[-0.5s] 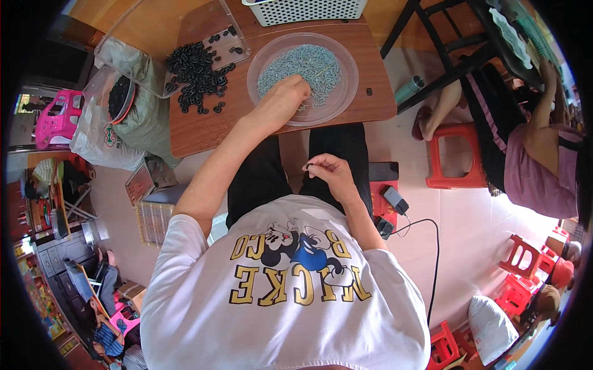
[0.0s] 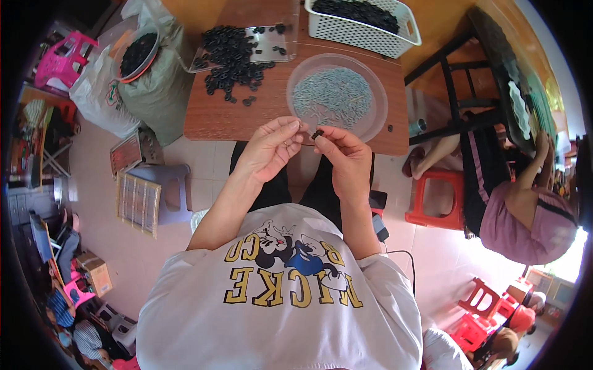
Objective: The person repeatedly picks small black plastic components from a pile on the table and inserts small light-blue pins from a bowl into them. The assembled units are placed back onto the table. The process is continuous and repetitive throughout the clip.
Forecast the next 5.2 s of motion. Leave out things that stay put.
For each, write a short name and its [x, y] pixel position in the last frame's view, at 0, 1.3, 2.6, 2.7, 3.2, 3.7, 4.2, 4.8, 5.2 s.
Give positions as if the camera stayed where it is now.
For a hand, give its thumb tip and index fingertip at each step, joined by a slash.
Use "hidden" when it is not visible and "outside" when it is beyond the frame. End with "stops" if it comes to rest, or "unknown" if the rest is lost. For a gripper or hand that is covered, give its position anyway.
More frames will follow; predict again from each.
small black plastic component: [317, 134] [300, 138] [289, 145] [289, 142] [292, 131] [291, 134] stops
black oval plastic component: [246, 103] [246, 103] [243, 108] [245, 107] [284, 121] [288, 123] [288, 125] [286, 129] [290, 132]
small light-blue metal pin: [307, 131] hidden [284, 144] [284, 141] [290, 127] [290, 130] [290, 132] hidden hidden
left hand: [292, 123]/[297, 121] [290, 134]/[291, 122] [249, 109]/[246, 99] [250, 111]/[248, 101] [272, 125]/[276, 117] [275, 126]/[279, 121] [279, 128]/[280, 122] [279, 133]/[281, 124] [286, 145]/[286, 128]
right hand: [320, 141]/[320, 128] [301, 144]/[303, 136] [291, 150]/[291, 144] [289, 146]/[290, 139] [294, 134]/[294, 127] [294, 137]/[294, 131] [294, 139]/[293, 134] [293, 140]/[294, 130] [293, 140]/[295, 122]

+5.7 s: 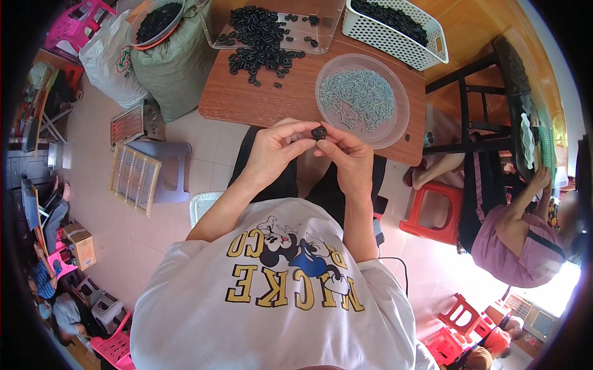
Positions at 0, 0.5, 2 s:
left hand: [310, 144]/[315, 125] [310, 146]/[317, 129] [280, 169]/[282, 163]
right hand: [322, 142]/[323, 124] [323, 147]/[325, 130] [293, 87]/[291, 80]

